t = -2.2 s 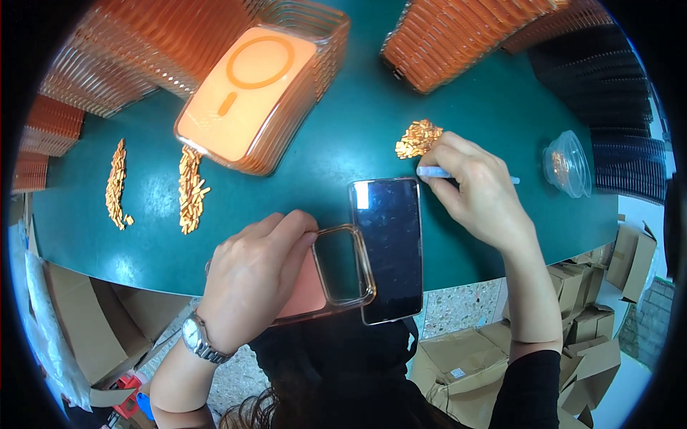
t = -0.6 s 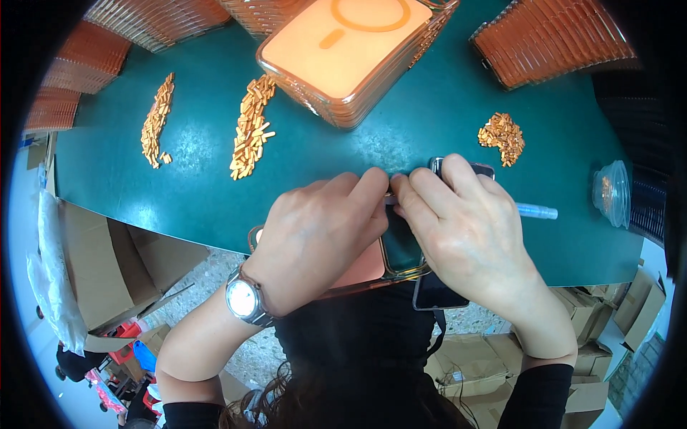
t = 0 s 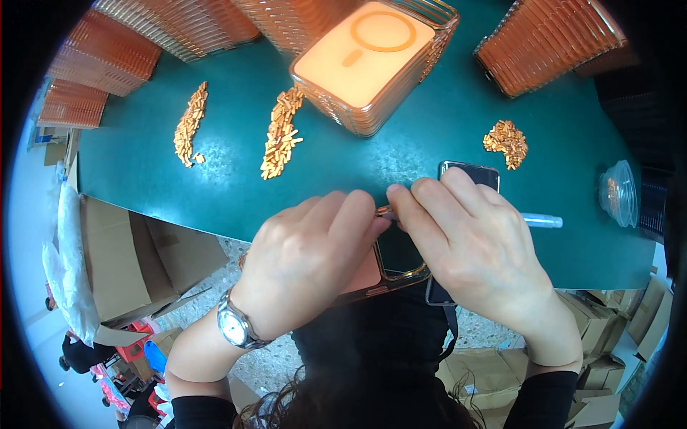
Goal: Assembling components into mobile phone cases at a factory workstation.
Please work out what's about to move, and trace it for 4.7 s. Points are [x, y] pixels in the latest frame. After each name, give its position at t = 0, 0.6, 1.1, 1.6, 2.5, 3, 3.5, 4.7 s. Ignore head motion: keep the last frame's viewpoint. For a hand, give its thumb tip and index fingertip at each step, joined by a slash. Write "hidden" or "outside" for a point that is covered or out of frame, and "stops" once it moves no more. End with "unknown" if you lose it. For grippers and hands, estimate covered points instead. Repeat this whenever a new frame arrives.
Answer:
orange phone case with clear rim: [343, 257] [367, 263] [390, 50] [387, 34] [372, 38] stops
orange phone case with clear rim: hidden hidden hidden hidden hidden [344, 248] [362, 241] [359, 238]
light blue pen-like tool: [478, 219] [515, 223] [587, 183] [578, 174] [574, 164] [537, 186] [537, 175] [495, 174]
left hand: [368, 229]/[361, 218] [369, 305]/[366, 214] [409, 151]/[347, 21] [387, 100]/outside unknown
right hand: [421, 235]/[407, 200] [441, 231]/[439, 205] [563, 142]/[561, 115] [553, 137]/[556, 119] [551, 140]/[559, 114] [503, 178]/[497, 156] [504, 164]/[503, 154] [450, 188]/[450, 181]

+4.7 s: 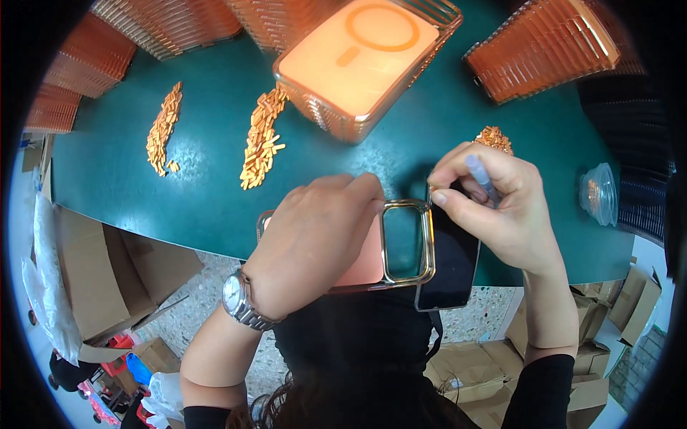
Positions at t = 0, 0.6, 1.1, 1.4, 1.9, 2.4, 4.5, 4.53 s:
orange phone case with clear rim: [346, 247] [350, 248] [321, 261] [318, 259] [322, 256] [292, 272] [272, 266] [265, 267]
light blue pen-like tool: [486, 184] [445, 202] [415, 220] [444, 213] [446, 220] [367, 181] [303, 202] [273, 197]
small orange button piece: [430, 190] [385, 199] hidden hidden hidden hidden hidden hidden
left hand: [372, 205]/[363, 201] [368, 200]/[362, 199] [348, 229]/[335, 222] [350, 225]/[334, 225] [351, 225]/[335, 223] [287, 249]/[285, 241] [262, 246]/[260, 232] [254, 250]/[251, 234]
right hand: [441, 198]/[441, 191] [409, 204]/[406, 197] [386, 226]/[376, 213] [391, 228]/[381, 189] [384, 226]/[377, 201] [329, 177]/[312, 152] [267, 214]/[259, 191] [247, 206]/[237, 181]

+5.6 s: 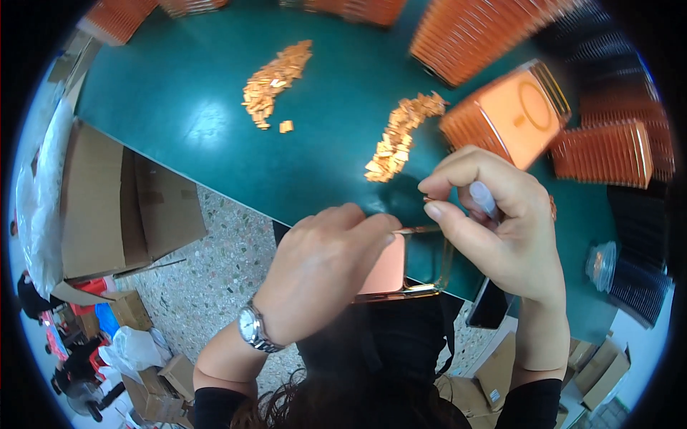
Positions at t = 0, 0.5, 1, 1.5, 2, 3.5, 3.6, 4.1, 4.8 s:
orange phone case with clear rim: [370, 266] [399, 269] [398, 267] [395, 269] [432, 268] [534, 111] stops
orange phone case with clear rim: [642, 150] [642, 150] [642, 150] [642, 150] [642, 150] [626, 131] hidden [341, 232] [420, 270]
light blue pen-like tool: [491, 207] [479, 240] [475, 235] [495, 244] [545, 263] [575, 228] [574, 228] [579, 223] [333, 114]
small orange button piece: [427, 198] [428, 231] hidden hidden hidden hidden hidden hidden hidden
left hand: [373, 242]/[382, 229] [411, 232]/[406, 228] [406, 230]/[400, 225] [410, 237]/[403, 229] [452, 302]/[428, 235] [635, 170]/[644, 109] unknown
right hand: [435, 207]/[438, 199] [443, 244]/[446, 234] [440, 238]/[443, 226] [442, 246]/[441, 225] [484, 261]/[497, 246] [568, 193]/[571, 184] [567, 193]/[570, 184] [578, 201]/[584, 186] [291, 121]/[298, 114]

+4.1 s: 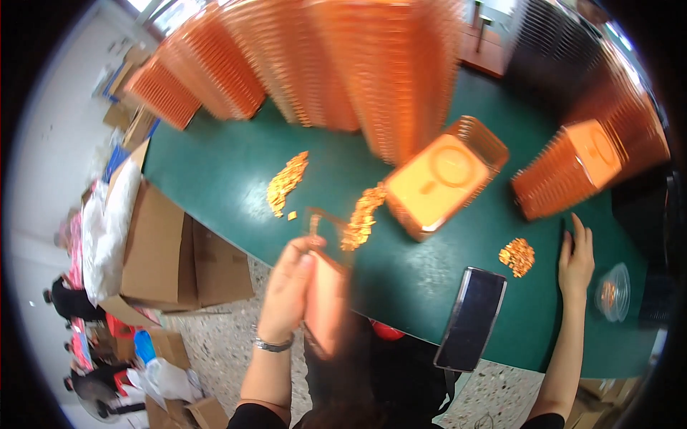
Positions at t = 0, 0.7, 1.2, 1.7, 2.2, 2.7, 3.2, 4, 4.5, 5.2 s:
orange phone case with clear rim: [324, 284] [389, 317] [392, 321] [372, 309] [386, 316] [388, 317] [384, 317] [360, 314] [360, 313] [353, 317]
light blue pen-like tool: [576, 257] [322, 206] [324, 210] [444, 287] [451, 286] [458, 284] [459, 296] [427, 285] [428, 293] [423, 289]
small orange button piece: hidden hidden [292, 215] [401, 283] [401, 282] hidden hidden hidden hidden hidden
left hand: [308, 256]/[322, 242] [388, 294]/[394, 286] [389, 296]/[393, 287] [377, 287]/[376, 283] [385, 287]/[389, 284] [393, 287]/[390, 283] [393, 295]/[387, 290] [361, 287]/[360, 282] [367, 290]/[354, 285] [363, 291]/[355, 286]
right hand: [572, 235]/[576, 217] [297, 211]/[303, 206] [295, 213]/[301, 208] [416, 291]/[413, 281] [419, 294]/[414, 283] [421, 291]/[421, 278] [420, 302]/[418, 281] [391, 293]/[387, 267] [391, 294]/[389, 277] [387, 291]/[388, 267]

